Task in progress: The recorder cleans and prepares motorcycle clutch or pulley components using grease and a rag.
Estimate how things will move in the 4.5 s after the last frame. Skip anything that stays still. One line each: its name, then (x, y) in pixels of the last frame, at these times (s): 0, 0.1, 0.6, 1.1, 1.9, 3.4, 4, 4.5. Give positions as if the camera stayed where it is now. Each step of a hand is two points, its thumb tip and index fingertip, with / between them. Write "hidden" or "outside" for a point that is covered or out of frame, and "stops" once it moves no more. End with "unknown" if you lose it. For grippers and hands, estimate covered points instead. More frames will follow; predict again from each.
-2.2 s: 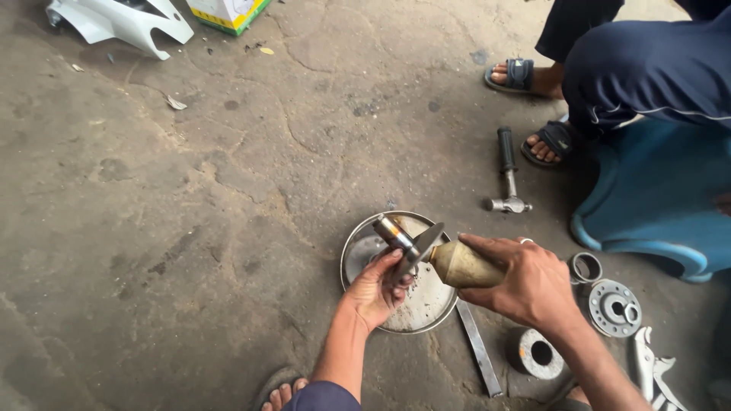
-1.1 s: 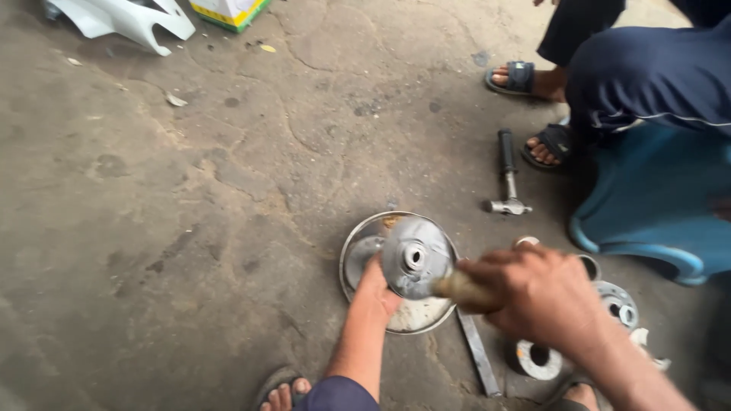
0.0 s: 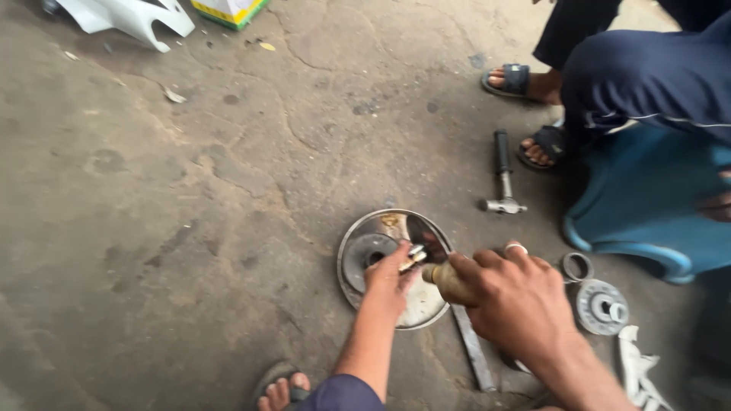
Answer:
metal pulley disc with shaft: (421, 248) (422, 244) (417, 227) (397, 238) (418, 236) (420, 232) (408, 230) (409, 235)
yellowish plastic squeeze bottle: (460, 283) (465, 271) (465, 266) (457, 274) (463, 273) (458, 290) (466, 272) (477, 288)
left hand: (406, 242)/(407, 248) (409, 242)/(414, 251) (415, 234)/(421, 254) (421, 244)/(420, 274) (413, 232)/(420, 250) (419, 232)/(422, 253) (414, 234)/(419, 247) (404, 234)/(415, 252)
right hand: (485, 303)/(453, 255) (488, 290)/(458, 241) (487, 282)/(455, 245) (483, 295)/(452, 252) (482, 295)/(453, 248) (464, 314)/(457, 266) (474, 285)/(462, 246) (478, 290)/(467, 253)

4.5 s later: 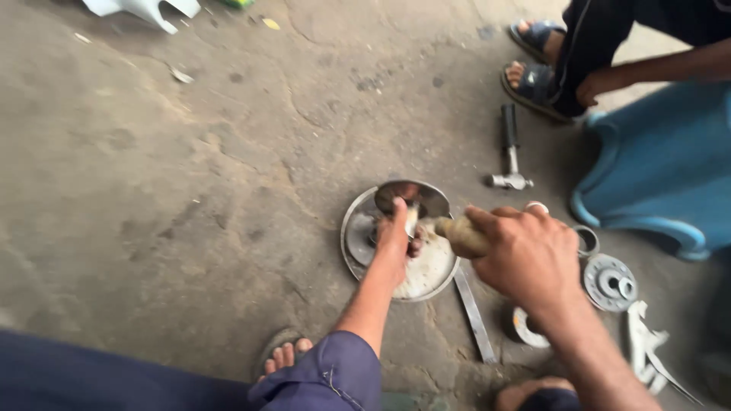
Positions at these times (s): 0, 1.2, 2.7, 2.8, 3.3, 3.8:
yellowish plastic squeeze bottle: (471, 237) (452, 212) (475, 168) (477, 174) (468, 170) (468, 170)
left hand: (407, 201)/(419, 219) (432, 216)/(426, 209) (421, 206)/(411, 200) (421, 209)/(413, 201) (419, 217)/(425, 210) (413, 196)/(414, 188)
right hand: (474, 244)/(464, 210) (473, 253)/(457, 214) (469, 197)/(497, 164) (470, 205)/(500, 172) (417, 221)/(425, 209) (406, 226)/(417, 208)

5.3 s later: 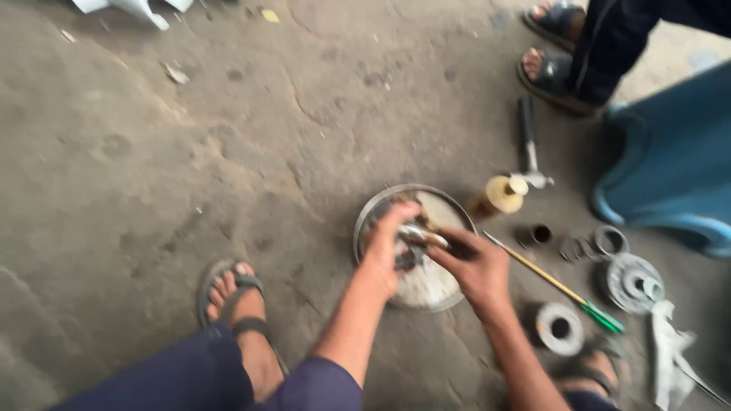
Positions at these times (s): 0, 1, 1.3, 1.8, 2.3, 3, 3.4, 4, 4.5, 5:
metal pulley disc with shaft: (408, 233) (442, 242) (429, 235) (405, 234) (421, 232) (414, 237) (407, 234) (413, 229) (403, 223) (415, 233)
left hand: (405, 211)/(411, 222) (445, 253)/(438, 236) (435, 239)/(433, 235) (410, 207)/(412, 217) (424, 219)/(424, 220) (427, 214)/(428, 220) (411, 207)/(415, 223) (419, 211)/(424, 220) (402, 195)/(405, 200) (419, 207)/(421, 213)
right hand: (432, 257)/(440, 235) (419, 277)/(425, 283) (423, 260)/(433, 258) (431, 254)/(439, 231) (419, 245)/(430, 224) (432, 252)/(436, 243) (427, 250)/(430, 232) (420, 246)/(426, 226) (458, 231)/(462, 222) (427, 257)/(434, 228)

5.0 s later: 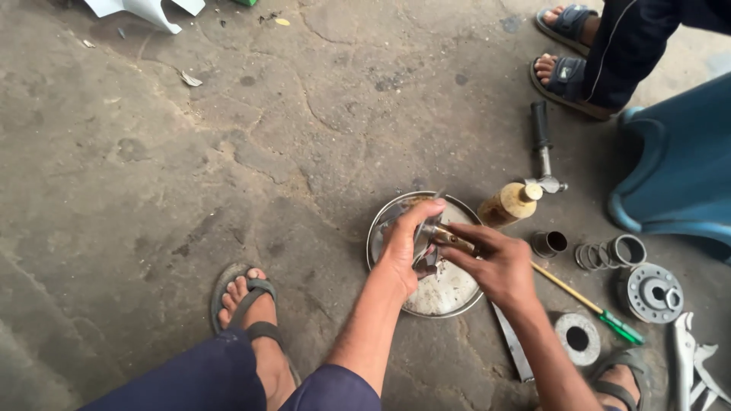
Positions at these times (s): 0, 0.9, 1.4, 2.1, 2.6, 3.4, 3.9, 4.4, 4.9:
metal pulley disc with shaft: (429, 232) (427, 233) (424, 234) (429, 223) (441, 236) (456, 270) (440, 232) (443, 230) (440, 236)
yellowish plastic squeeze bottle: (509, 204) (509, 204) (509, 204) (556, 201) (609, 303) (612, 395) (521, 312) (518, 299) (541, 274)
left hand: (434, 205)/(435, 212) (428, 207)/(436, 218) (409, 209)/(431, 212) (430, 223)/(428, 183) (453, 239)/(447, 189) (442, 240)/(448, 231) (435, 237)/(420, 221) (421, 224)/(416, 214) (425, 229)/(416, 214)
right hand: (441, 256)/(449, 226) (440, 243)/(444, 223) (515, 228)/(526, 220) (550, 239)/(558, 175) (594, 310)/(571, 244) (583, 343)/(555, 278) (522, 310)/(512, 257) (514, 308)/(511, 258) (552, 293)/(529, 239)

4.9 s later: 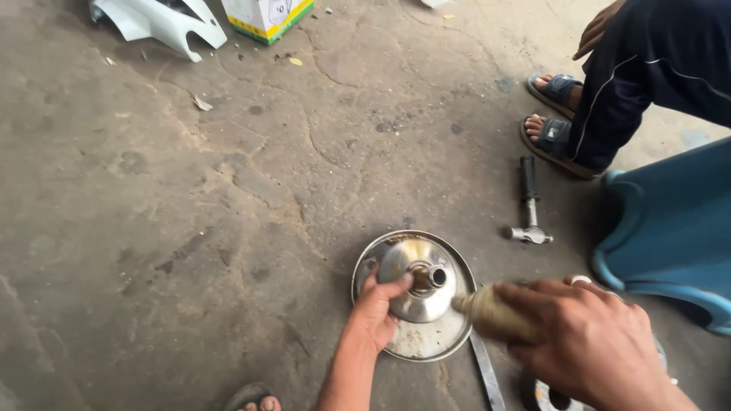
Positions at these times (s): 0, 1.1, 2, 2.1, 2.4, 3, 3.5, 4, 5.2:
metal pulley disc with shaft: (418, 280) (428, 283) (415, 269) (415, 274) (417, 280) (407, 263) (415, 250) (416, 260) (429, 276)
yellowish plastic squeeze bottle: (504, 314) (483, 278) (485, 303) (486, 271) (493, 266) (512, 285) (504, 283) (503, 278) (471, 296)
left hand: (403, 272)/(397, 256) (417, 268)/(413, 254) (403, 258)/(406, 248) (405, 259)/(410, 253) (422, 277)/(423, 256) (399, 251)/(400, 233) (420, 249)/(418, 225) (412, 245)/(411, 226) (412, 267)/(422, 276)
right hand: (523, 343)/(502, 286) (511, 289)/(466, 260) (510, 313)/(480, 270) (512, 297)/(479, 256) (518, 286)/(474, 255) (517, 305)/(490, 273) (530, 301)/(499, 266) (529, 302)/(502, 257) (471, 314)/(459, 272)

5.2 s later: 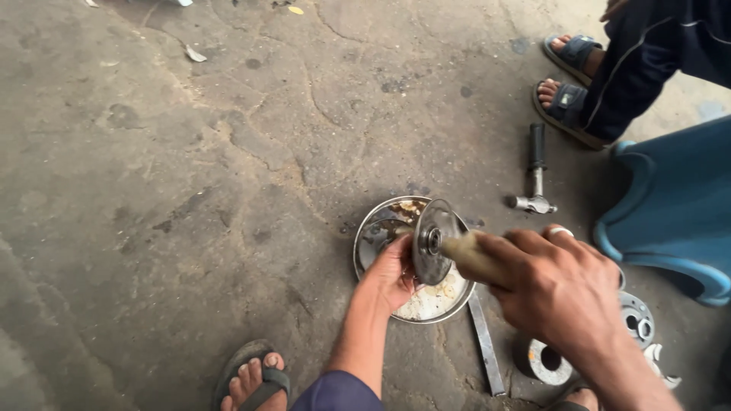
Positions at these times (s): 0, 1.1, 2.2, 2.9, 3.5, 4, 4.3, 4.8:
metal pulley disc with shaft: (433, 241) (422, 242) (407, 235) (422, 236) (429, 233) (429, 230) (427, 227) (415, 220)
yellowish plastic squeeze bottle: (483, 260) (486, 234) (489, 257) (472, 265) (536, 252) (506, 217) (508, 223) (508, 223)
left hand: (416, 232)/(425, 241) (405, 223)/(437, 229) (390, 223)/(433, 229) (407, 223)/(436, 228) (420, 213)/(442, 222) (429, 202)/(433, 215) (428, 200)/(434, 218) (401, 208)/(423, 209)
right hand: (482, 279)/(471, 236) (492, 255)/(480, 212) (512, 286)/(483, 243) (492, 280)/(474, 239) (536, 283)/(542, 234) (489, 231)/(516, 201) (502, 249)/(509, 245) (435, 309)/(429, 239)

